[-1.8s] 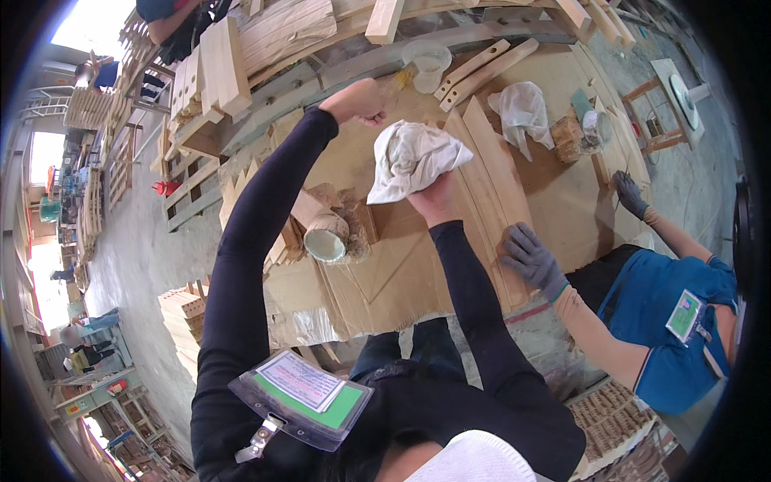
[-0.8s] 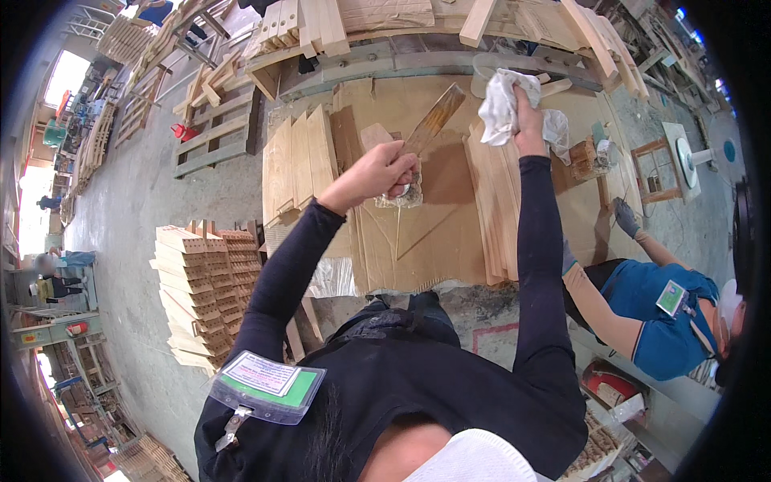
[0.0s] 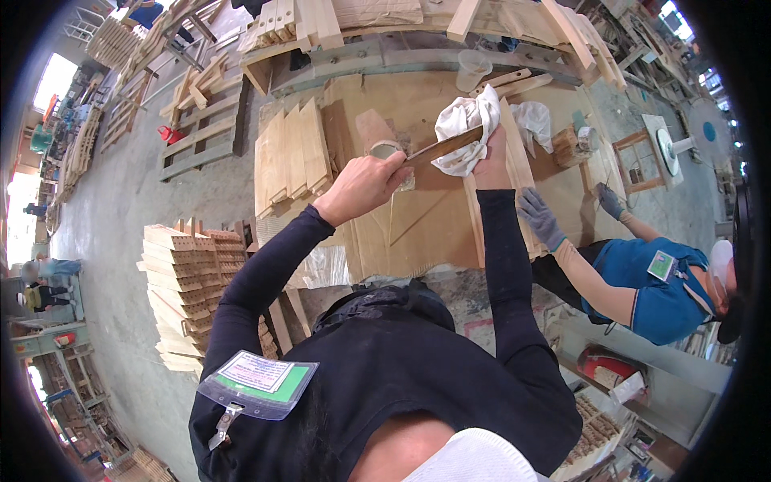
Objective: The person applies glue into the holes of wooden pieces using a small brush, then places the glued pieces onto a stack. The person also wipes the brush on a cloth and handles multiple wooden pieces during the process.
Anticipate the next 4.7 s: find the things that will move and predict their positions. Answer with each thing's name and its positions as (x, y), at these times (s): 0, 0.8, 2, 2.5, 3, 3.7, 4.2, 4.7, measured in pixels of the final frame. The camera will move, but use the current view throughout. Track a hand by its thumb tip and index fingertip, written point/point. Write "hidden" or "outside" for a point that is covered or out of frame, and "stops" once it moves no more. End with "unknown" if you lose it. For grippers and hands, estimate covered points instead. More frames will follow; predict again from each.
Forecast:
white cloth rag: (465, 130) (460, 134) (426, 183) stops
flat metal scraper blade: (446, 146) hidden (349, 172) stops
bundle of drilled wooden slats: hidden hidden (180, 354) (180, 354) (180, 354) (193, 345) (193, 348) (196, 358)
left hand: (407, 172)/(394, 168) (454, 182)/(438, 174) (355, 234)/(357, 229) (307, 343)/(309, 343) (292, 376)/(299, 378) (175, 330)/(188, 331) (178, 338)/(189, 336) (189, 362)/(199, 361)
right hand: (487, 109)/(470, 100) (486, 127)/(480, 121) (453, 222)/(457, 213) (318, 272)/(316, 271) (258, 303)/(263, 303) (237, 350)/(246, 356) (239, 349)/(238, 353) (245, 355)/(239, 358)

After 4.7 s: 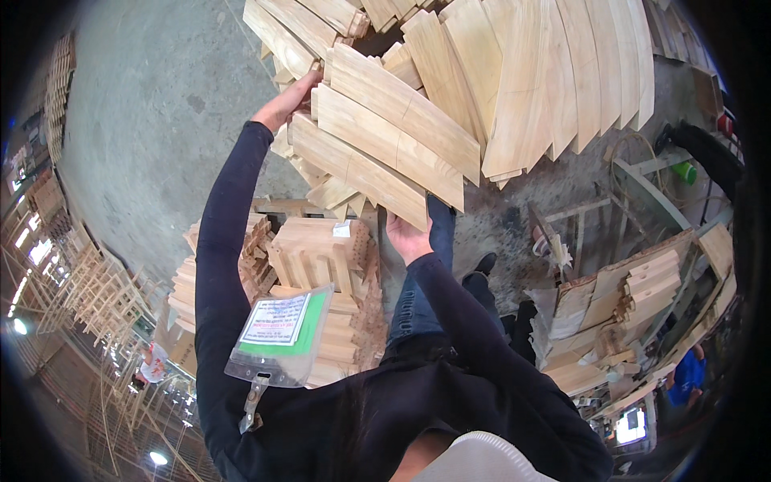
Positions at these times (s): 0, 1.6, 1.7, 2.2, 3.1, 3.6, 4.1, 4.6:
bundle of drilled wooden slats: (385, 139) (388, 174) (381, 169) (377, 166) (426, 278) (515, 314) (582, 317) (639, 309)
left hand: (321, 74)/(328, 81) (369, 164)/(394, 121) (394, 147)/(408, 118) (406, 122)/(392, 101) (440, 218)/(417, 222) (526, 269)/(516, 258) (602, 294)/(592, 281) (664, 306)/(653, 298)
right hand: (422, 199)/(408, 186) (380, 173)/(364, 163) (384, 172)/(369, 161) (383, 168)/(367, 154) (442, 272)/(430, 261) (523, 307)/(525, 301) (602, 322)/(603, 303) (653, 326)/(654, 307)

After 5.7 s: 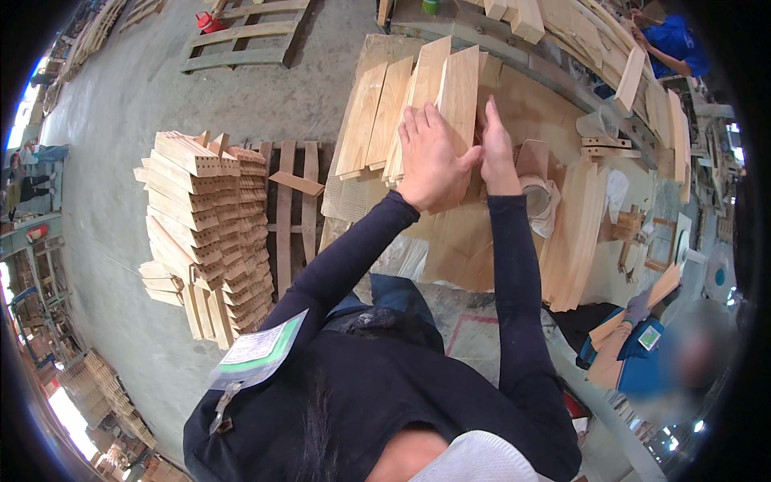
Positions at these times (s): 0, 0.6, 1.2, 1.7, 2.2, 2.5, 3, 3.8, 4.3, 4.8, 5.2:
angle-cut wooden slat: (170, 243) (170, 243) (170, 243) (170, 243) (171, 244) (186, 213) (395, 102) (402, 111) stops
angle-cut wooden slat: hidden hidden hidden hidden hidden hidden (160, 261) (190, 271) (197, 269) (185, 292) (198, 310)
left hand: (469, 149)/(428, 101) (448, 101)/(407, 68) (402, 106)/(389, 97) (344, 146)/(338, 137) (196, 249)/(187, 262) (204, 227)/(196, 237) (402, 142)/(386, 119) (182, 258)/(175, 262) (185, 248)/(190, 245) (181, 295)/(183, 290) (184, 322)/(183, 313)
right hand: (485, 102)/(475, 96) (463, 116)/(472, 111) (462, 105)/(447, 109) (474, 105)/(472, 111) (519, 154)/(539, 152) (492, 198)/(514, 187) (460, 260)/(480, 245) (324, 242)/(326, 225) (308, 257)/(317, 244) (294, 255)/(299, 242) (279, 264)/(283, 249)

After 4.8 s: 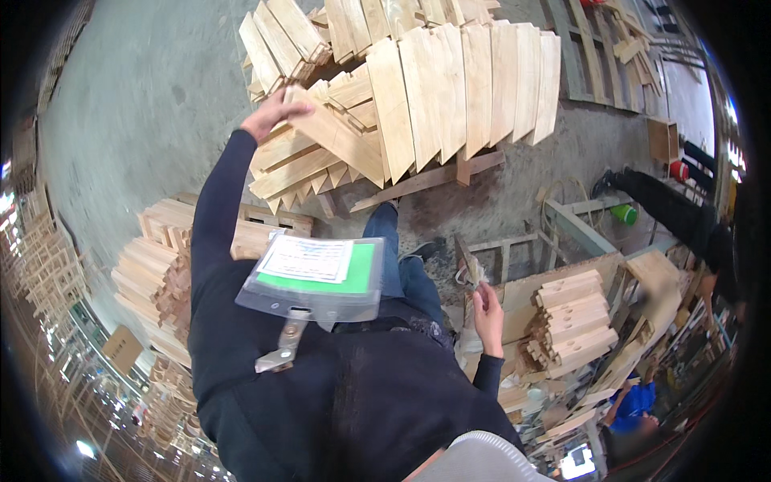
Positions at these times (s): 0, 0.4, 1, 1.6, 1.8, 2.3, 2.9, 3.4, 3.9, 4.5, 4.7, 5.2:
angle-cut wooden slat: (337, 135) (369, 224) (596, 327) (589, 340) (592, 341) (598, 299) (569, 284) stops
angle-cut wooden slat: (390, 108) (390, 108) (390, 108) (390, 108) (390, 108) (390, 108) (390, 108) (390, 108) (381, 111) (376, 109) (367, 125) (433, 204)
left hand: (308, 107)/(304, 93) (308, 180)/(304, 152) (579, 294)/(576, 285) (559, 342)/(572, 315) (565, 348)/(578, 322) (578, 307)/(584, 284) (541, 279)/(549, 261) (423, 119)/(411, 93) (391, 53)/(383, 51) (371, 60)/(364, 55) (336, 77)/(334, 66) (362, 181)/(370, 161)
right hand: (476, 294)/(481, 283) (462, 284)/(471, 272) (491, 351)/(498, 341) (570, 347)/(570, 342) (573, 342)/(567, 330) (572, 345)/(566, 335) (568, 349)/(564, 338) (573, 354)/(568, 355) (502, 376)/(511, 377) (481, 322)/(487, 316) (473, 315)/(476, 308) (453, 282)/(453, 253)

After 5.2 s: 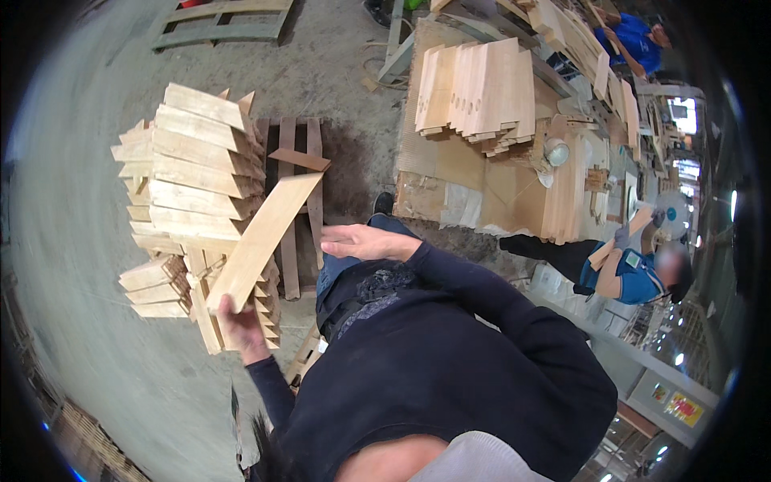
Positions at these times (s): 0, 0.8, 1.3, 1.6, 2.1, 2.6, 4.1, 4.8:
angle-cut wooden slat: (265, 241) (432, 116) (427, 85) (433, 88) (438, 84) (438, 84) (438, 84) hidden
angle-cut wooden slat: hidden hidden hidden hidden (207, 252) (223, 237) (428, 74) (459, 77)
left hand: (223, 298)/(224, 280) (428, 123)/(417, 117) (427, 72)/(420, 80) (433, 75)/(435, 83) (327, 153)/(322, 147) (190, 227)/(181, 240) (383, 115)/(364, 107) (428, 97)/(409, 82)
right hand: (325, 249)/(322, 229) (430, 131)/(436, 106) (508, 103)/(518, 103) (509, 104)/(511, 103) (523, 103)/(532, 104) (520, 168)/(529, 162) (459, 237)/(460, 233) (456, 235)/(453, 235)

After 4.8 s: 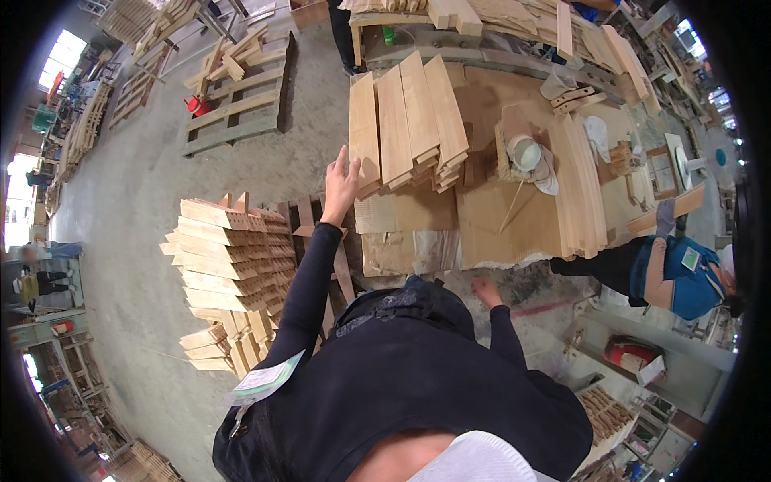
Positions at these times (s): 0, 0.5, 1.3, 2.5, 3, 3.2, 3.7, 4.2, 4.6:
left hand: (357, 159)/(345, 149) (365, 142)/(348, 135) (370, 141)/(353, 143) (369, 123)/(335, 114) (368, 122)/(335, 112) (368, 122)/(336, 112) (371, 124)/(339, 114) (377, 125)/(344, 114) (380, 126)/(345, 116)
right hand: (471, 279)/(471, 280) (479, 298)/(477, 301) (493, 312)/(486, 323) (509, 329)/(501, 334) (521, 311)/(515, 320) (525, 311)/(518, 319) (518, 318)/(512, 325) (521, 318)/(515, 326) (524, 319)/(518, 326)

